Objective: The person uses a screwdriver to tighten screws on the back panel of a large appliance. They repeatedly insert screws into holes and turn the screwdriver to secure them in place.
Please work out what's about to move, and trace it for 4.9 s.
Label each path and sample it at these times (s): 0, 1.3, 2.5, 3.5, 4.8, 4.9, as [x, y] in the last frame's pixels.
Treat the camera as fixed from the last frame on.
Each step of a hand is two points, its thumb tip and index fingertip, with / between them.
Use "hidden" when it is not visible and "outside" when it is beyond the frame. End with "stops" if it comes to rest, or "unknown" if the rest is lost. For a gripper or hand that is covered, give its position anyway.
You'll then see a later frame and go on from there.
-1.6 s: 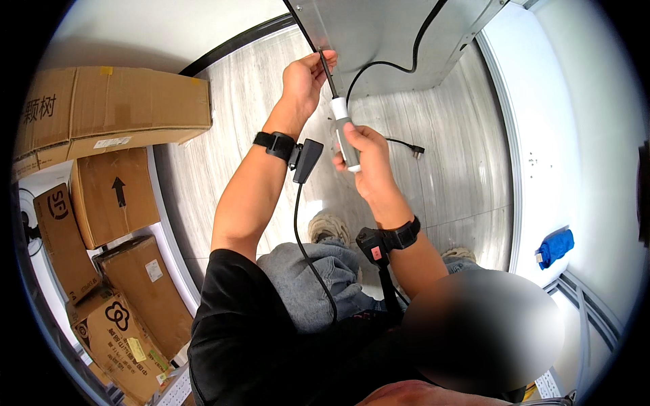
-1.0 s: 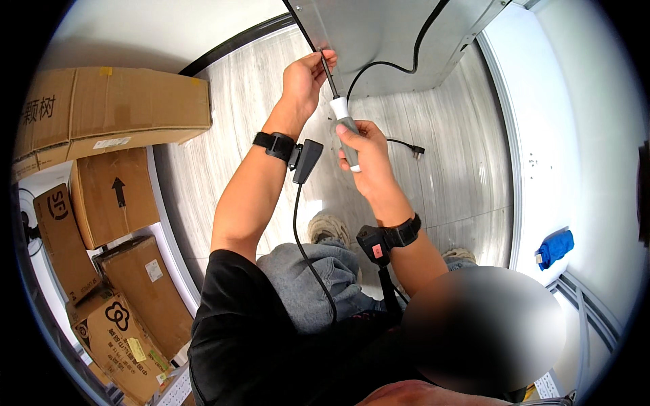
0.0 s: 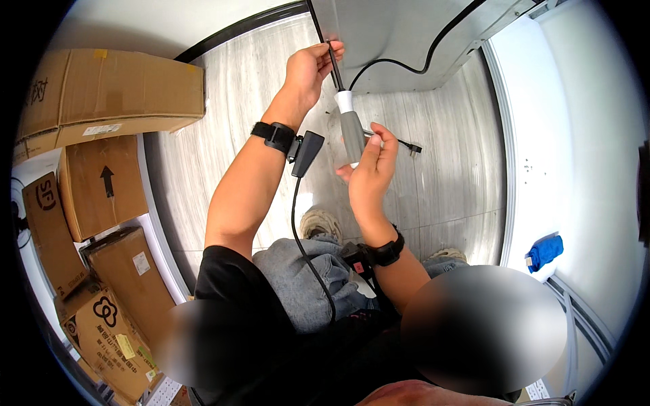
gray and white screwdriver: [345, 106] [424, 107] [549, 216] [505, 170] [457, 111] [458, 111]
small metal screw: hidden hidden [516, 161] [467, 118] [443, 62] [443, 62]
left hand: [324, 44]/[338, 43] [338, 58]/[353, 58] [516, 165]/[516, 159] [463, 114]/[468, 118] [440, 58]/[444, 65] [440, 58]/[444, 65]
right hand: [350, 140]/[370, 128] [452, 140]/[450, 129] [549, 230]/[551, 229] [512, 191]/[519, 181] [454, 136]/[463, 125] [454, 136]/[464, 125]

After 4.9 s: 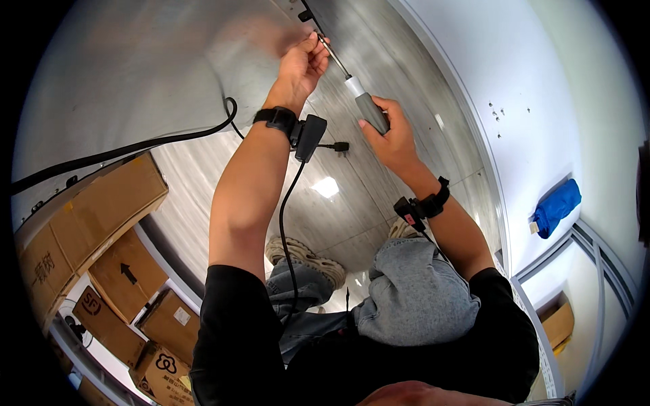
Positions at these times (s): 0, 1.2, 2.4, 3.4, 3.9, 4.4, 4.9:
left hand: [312, 33]/[322, 38] [327, 45]/[339, 47] [351, 64]/[354, 63] [351, 66]/[350, 56] [354, 72]/[345, 61] [348, 75]/[344, 65] [354, 73]/[346, 62]
right hand: [363, 123]/[374, 101] [365, 108]/[378, 93] [357, 110]/[372, 100] [373, 99]/[375, 100] [351, 112]/[367, 105] [356, 108]/[362, 106] [357, 103]/[361, 105]

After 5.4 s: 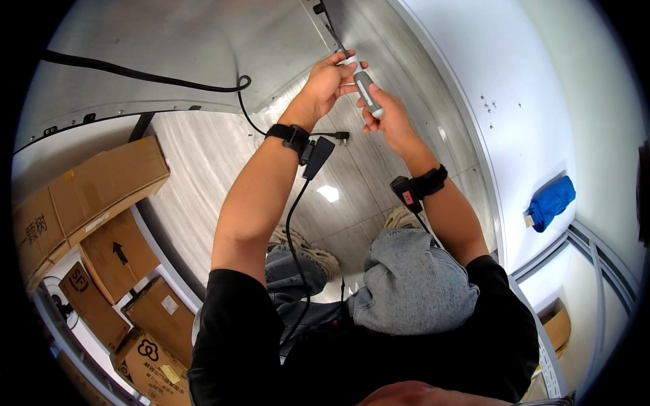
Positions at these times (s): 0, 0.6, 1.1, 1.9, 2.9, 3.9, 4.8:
gray and white screwdriver: [357, 71] [368, 96] [482, 137] [467, 137] [238, 146] [255, 144] [253, 144]
small metal screw: hidden hidden hidden [431, 78] [222, 133] [232, 103] [229, 101]
left hand: [354, 61]/[358, 56] [373, 82]/[361, 84] [459, 99]/[458, 92] [427, 74]/[432, 77] [219, 134]/[228, 131] [228, 104]/[237, 98] [225, 102]/[236, 99]
right hand: [375, 84]/[360, 106] [369, 113]/[374, 111] [481, 157]/[487, 148] [472, 161]/[480, 144] [268, 157]/[254, 138] [261, 169]/[269, 153] [258, 169]/[267, 152]

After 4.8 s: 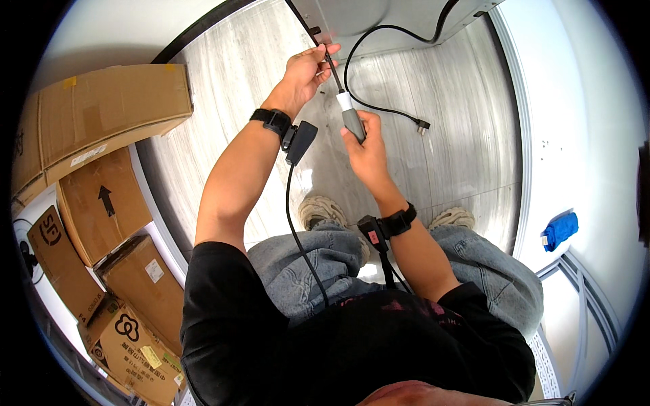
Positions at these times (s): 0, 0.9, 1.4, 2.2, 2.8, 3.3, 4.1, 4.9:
left hand: [321, 46]/[332, 47] [320, 50]/[331, 47] [322, 50]/[332, 47] [326, 56]/[338, 55] [329, 55]/[340, 60] [330, 56]/[340, 60] [326, 55]/[336, 57] [332, 53]/[333, 55]
right hand: [344, 131]/[357, 115] [352, 120]/[361, 112] [350, 117]/[352, 120] [349, 112]/[343, 120] [353, 109]/[339, 121] [347, 110]/[338, 124] [353, 110]/[346, 117] [350, 111]/[345, 119]

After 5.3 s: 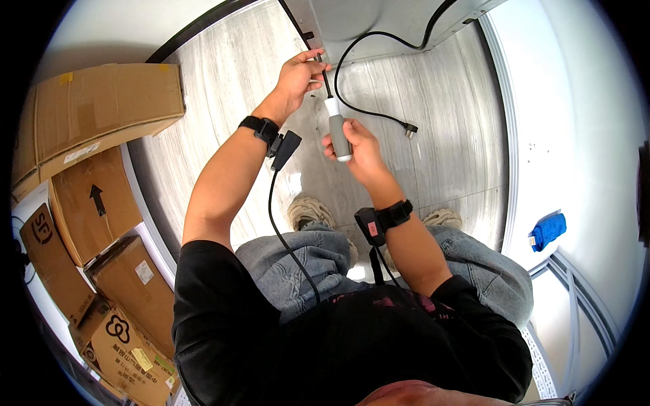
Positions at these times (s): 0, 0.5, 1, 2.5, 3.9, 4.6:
gray and white screwdriver: [333, 108] [399, 126] [514, 147] [470, 118] [436, 91] [436, 90]
small metal screw: hidden hidden hidden [431, 64] [420, 50] [421, 50]
left hand: [322, 63]/[325, 55] [373, 86]/[374, 83] [493, 116]/[493, 108] [426, 59]/[430, 62] [416, 48]/[421, 51] [418, 51]/[423, 53]
right hand: [346, 121]/[336, 123] [402, 141]/[405, 133] [512, 167]/[516, 164] [481, 139]/[483, 133] [445, 113]/[443, 114] [450, 110]/[447, 113]

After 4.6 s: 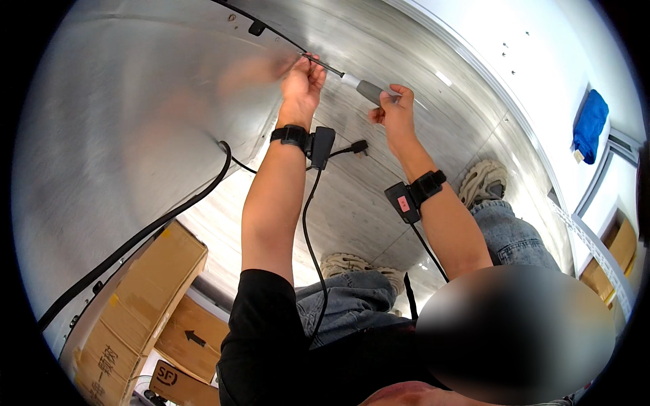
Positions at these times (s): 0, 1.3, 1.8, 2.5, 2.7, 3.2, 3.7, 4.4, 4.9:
gray and white screwdriver: [352, 82] [351, 79] [348, 81] [351, 73] [347, 77] [345, 81] [352, 88] [529, 81] [541, 86]
left hand: [305, 59]/[311, 55] [329, 65]/[340, 66] [328, 63]/[339, 65] [333, 61]/[346, 65] [332, 65]/[344, 65] [331, 68]/[340, 68] [338, 76]/[347, 73] [481, 60]/[481, 49] [489, 54]/[490, 47]
right hand: [382, 89]/[387, 90] [384, 87]/[386, 92] [374, 91]/[379, 100] [377, 85]/[386, 93] [374, 85]/[381, 98] [362, 91]/[374, 93] [377, 96]/[372, 108] [531, 108]/[531, 103] [545, 113]/[544, 107]

